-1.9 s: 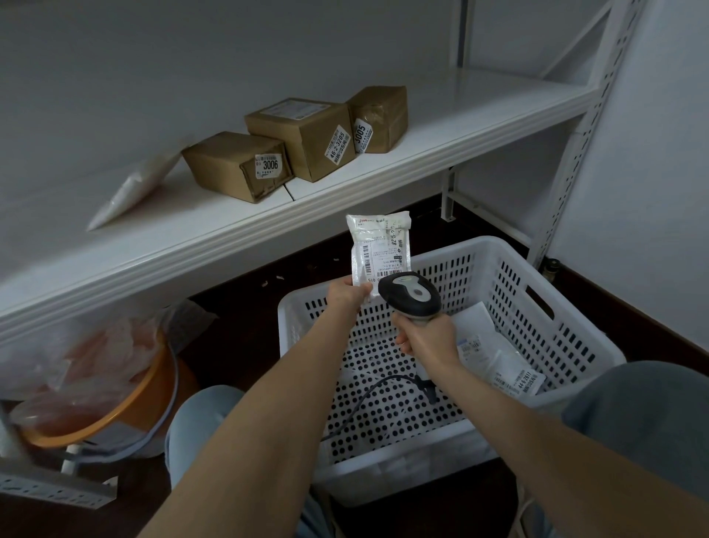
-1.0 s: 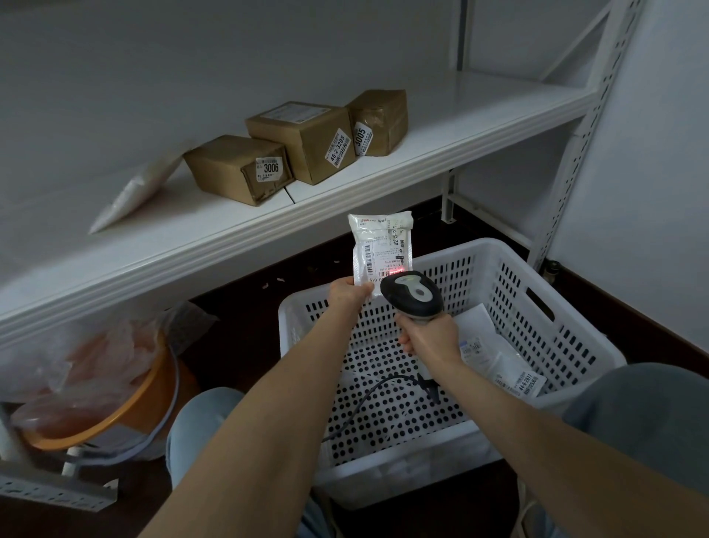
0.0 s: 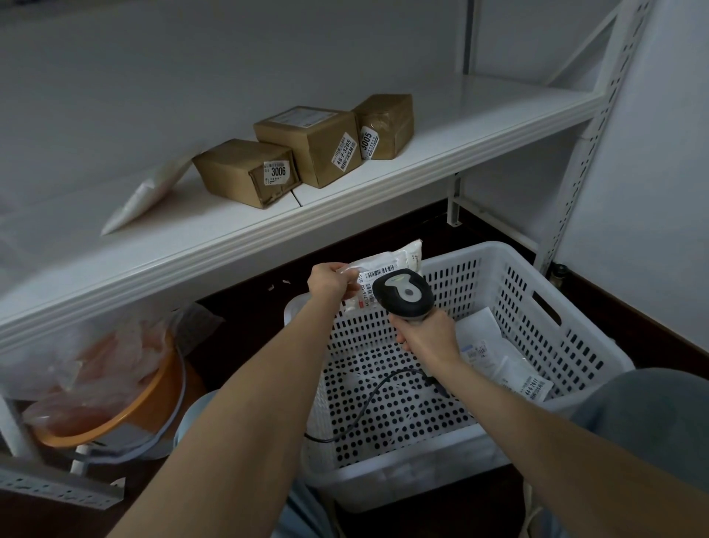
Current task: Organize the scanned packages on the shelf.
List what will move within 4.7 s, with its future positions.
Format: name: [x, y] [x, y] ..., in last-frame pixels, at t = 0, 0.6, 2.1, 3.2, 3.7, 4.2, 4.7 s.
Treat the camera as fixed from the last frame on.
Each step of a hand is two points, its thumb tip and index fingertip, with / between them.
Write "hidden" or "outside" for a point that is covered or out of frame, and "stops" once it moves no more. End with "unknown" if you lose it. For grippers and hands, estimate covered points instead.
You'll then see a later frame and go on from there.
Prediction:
handheld barcode scanner: [404, 298] [404, 299] [418, 300] [419, 299] [457, 283] [456, 272] [431, 290]
small white plastic pouch: [380, 273] [381, 272] [378, 255] [382, 250] [409, 258] [399, 262] [376, 241]
left hand: [355, 272]/[348, 270] [356, 271]/[350, 270] [353, 276]/[351, 281] [374, 287]/[376, 286] [387, 296]/[396, 297] [403, 279]/[401, 279] [386, 270]/[378, 266]
right hand: [391, 315]/[396, 331] [390, 316]/[395, 330] [395, 316]/[404, 324] [402, 315]/[408, 320] [428, 297]/[432, 305] [440, 298]/[445, 295] [415, 313]/[419, 323]

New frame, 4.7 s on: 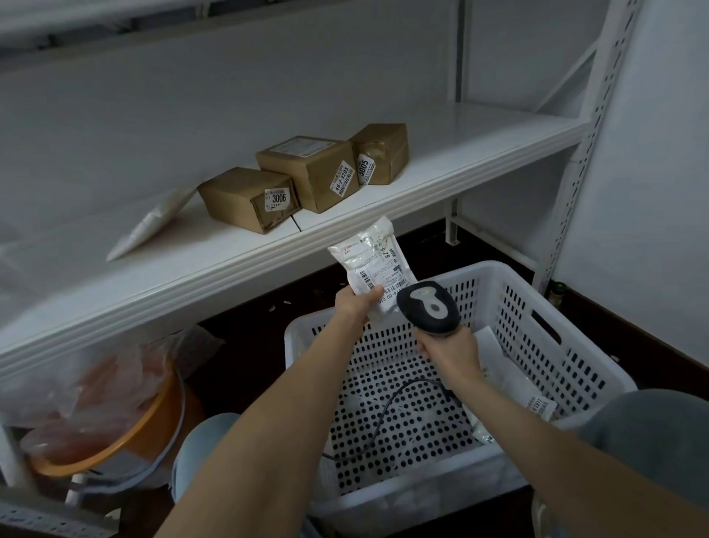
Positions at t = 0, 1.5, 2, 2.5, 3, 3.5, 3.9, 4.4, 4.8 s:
handheld barcode scanner: [429, 312] [406, 329] [404, 327] [407, 274] [360, 253] [382, 263] [426, 275] [452, 296] [495, 335]
small white plastic pouch: [374, 264] [364, 264] [365, 264] [319, 202] [169, 208] [169, 233] [182, 226] [183, 245] [183, 245]
left hand: [384, 292]/[376, 288] [358, 292]/[353, 288] [359, 292]/[355, 287] [316, 233]/[315, 228] [185, 216]/[178, 215] [206, 214]/[213, 226] [219, 231]/[233, 235] [357, 271]/[361, 273] [421, 317]/[424, 321]
right hand: [414, 335]/[418, 345] [392, 343]/[398, 358] [392, 345]/[397, 357] [385, 289]/[393, 297] [338, 269]/[349, 269] [359, 273]/[370, 279] [401, 281]/[411, 292] [432, 298]/[434, 312] [471, 329]/[473, 343]

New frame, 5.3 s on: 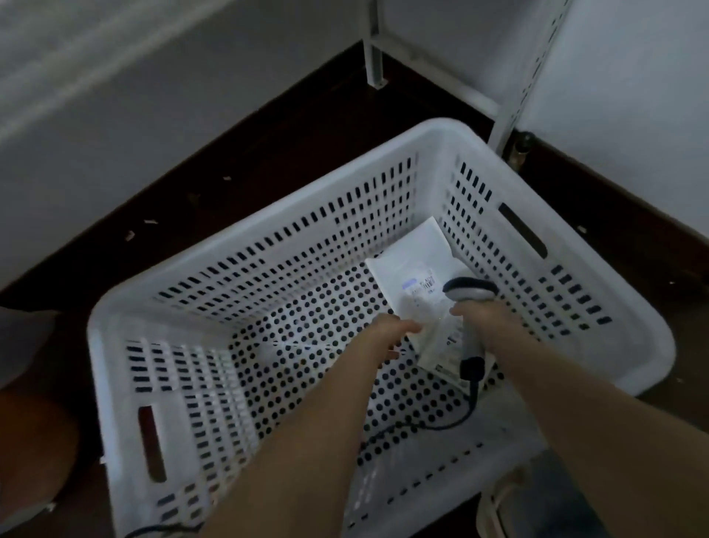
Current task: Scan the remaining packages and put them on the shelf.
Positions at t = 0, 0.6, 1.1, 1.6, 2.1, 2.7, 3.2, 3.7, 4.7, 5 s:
handheld barcode scanner: [471, 302] [448, 304] [410, 274] [388, 256] [323, 289] [318, 296] [282, 314] [243, 328] [211, 359] [205, 359]
flat white mailer labeled 44-6-2611: [448, 349] [443, 351] [373, 317] [255, 289] [107, 281] [144, 285] [192, 276] [175, 272] [185, 255] [178, 252]
left hand: [422, 329]/[407, 328] [425, 363]/[415, 358] [344, 323]/[306, 327] [224, 309]/[221, 293] [142, 275]/[163, 259] [183, 309]/[172, 287] [168, 290]/[182, 287] [176, 294]/[164, 298] [185, 295]/[169, 292] [182, 294]/[165, 291]
right hand: [449, 309]/[461, 314] [426, 308]/[456, 313] [390, 284]/[402, 285] [330, 271]/[345, 260] [254, 311]/[258, 302] [269, 342]/[278, 331] [241, 350]/[242, 361] [217, 383]/[225, 403] [160, 409]/[201, 418] [159, 411]/[196, 425]

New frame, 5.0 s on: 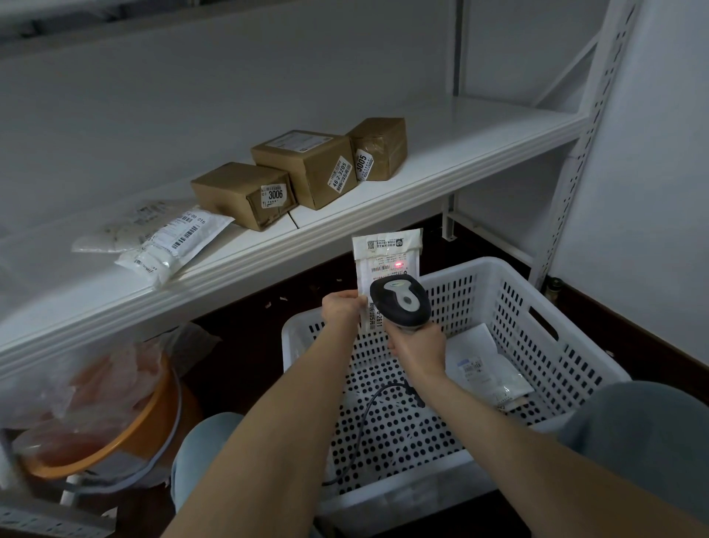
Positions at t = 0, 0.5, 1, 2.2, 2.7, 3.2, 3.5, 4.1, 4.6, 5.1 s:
handheld barcode scanner: [401, 304] [404, 305] [404, 304] [412, 310] [408, 309] [412, 305] [450, 285] [466, 283] [461, 274] [457, 260]
flat white mailer labeled 44-6-2611: [387, 276] [386, 276] [386, 274] [381, 258] [381, 253] [384, 254] [393, 266] [411, 267] [392, 247] [396, 273]
left hand: [367, 302]/[363, 298] [366, 301]/[363, 297] [367, 300]/[364, 296] [359, 280]/[355, 278] [360, 276]/[355, 272] [361, 279]/[357, 276] [364, 287]/[361, 282] [394, 282]/[396, 286] [398, 268]/[394, 261] [378, 248]/[333, 222]
right hand: [382, 319]/[387, 333] [385, 318]/[390, 332] [385, 317]/[390, 331] [395, 326]/[400, 342] [393, 326]/[399, 339] [394, 323]/[400, 336] [422, 304]/[430, 299] [440, 302]/[442, 301] [426, 279]/[431, 282] [441, 288]/[445, 287]

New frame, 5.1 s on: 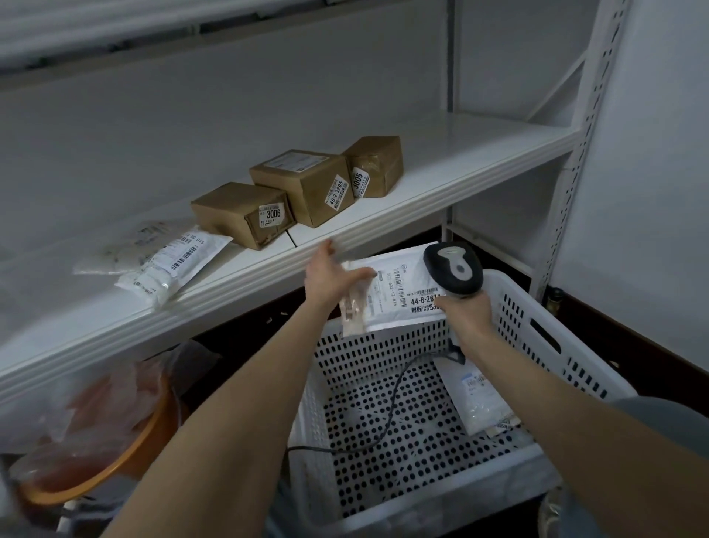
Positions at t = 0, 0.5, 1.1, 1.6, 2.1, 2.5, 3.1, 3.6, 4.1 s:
handheld barcode scanner: [454, 275] [448, 286] [426, 312] [422, 313] [419, 315] [418, 314] [418, 318] [418, 318] [443, 257]
flat white mailer labeled 44-6-2611: [393, 289] [372, 281] [363, 281] [359, 281] [359, 282] [359, 281] [359, 280] [359, 281] [383, 235]
left hand: [375, 265]/[330, 239] [366, 268]/[360, 276] [354, 257]/[351, 247] [352, 257]/[348, 249] [350, 258]/[348, 251] [349, 258]/[347, 251] [350, 256]/[347, 246] [351, 259]/[349, 250] [358, 214]/[361, 227]
right hand: [439, 303]/[444, 303] [433, 318]/[438, 321] [419, 338]/[426, 349] [415, 338]/[419, 349] [413, 339]/[416, 349] [411, 339]/[414, 348] [405, 340]/[411, 350] [403, 338]/[410, 352] [413, 274]/[418, 279]

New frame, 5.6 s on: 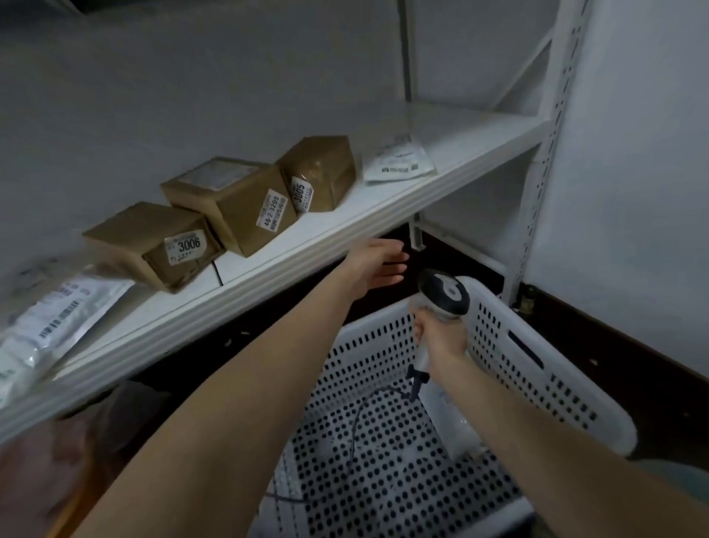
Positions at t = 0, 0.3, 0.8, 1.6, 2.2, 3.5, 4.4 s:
handheld barcode scanner: [441, 303] [500, 378] [484, 410] [478, 390] [467, 392] [439, 363] [455, 357]
large white padded mailer with blue-marked label: [452, 419] [452, 419] [452, 419] [449, 400] [418, 405] [376, 378] [361, 356]
left hand: [401, 248]/[404, 247] [424, 344]/[429, 345] [437, 403]/[440, 402] [451, 434]/[440, 435] [402, 406]/[397, 405] [317, 361]/[317, 339] [325, 349]/[325, 349]
right hand: [416, 310]/[417, 320] [475, 378]/[477, 385] [464, 414]/[469, 420] [464, 393]/[473, 387] [451, 396]/[458, 398] [411, 370]/[407, 374] [419, 374]/[426, 370]

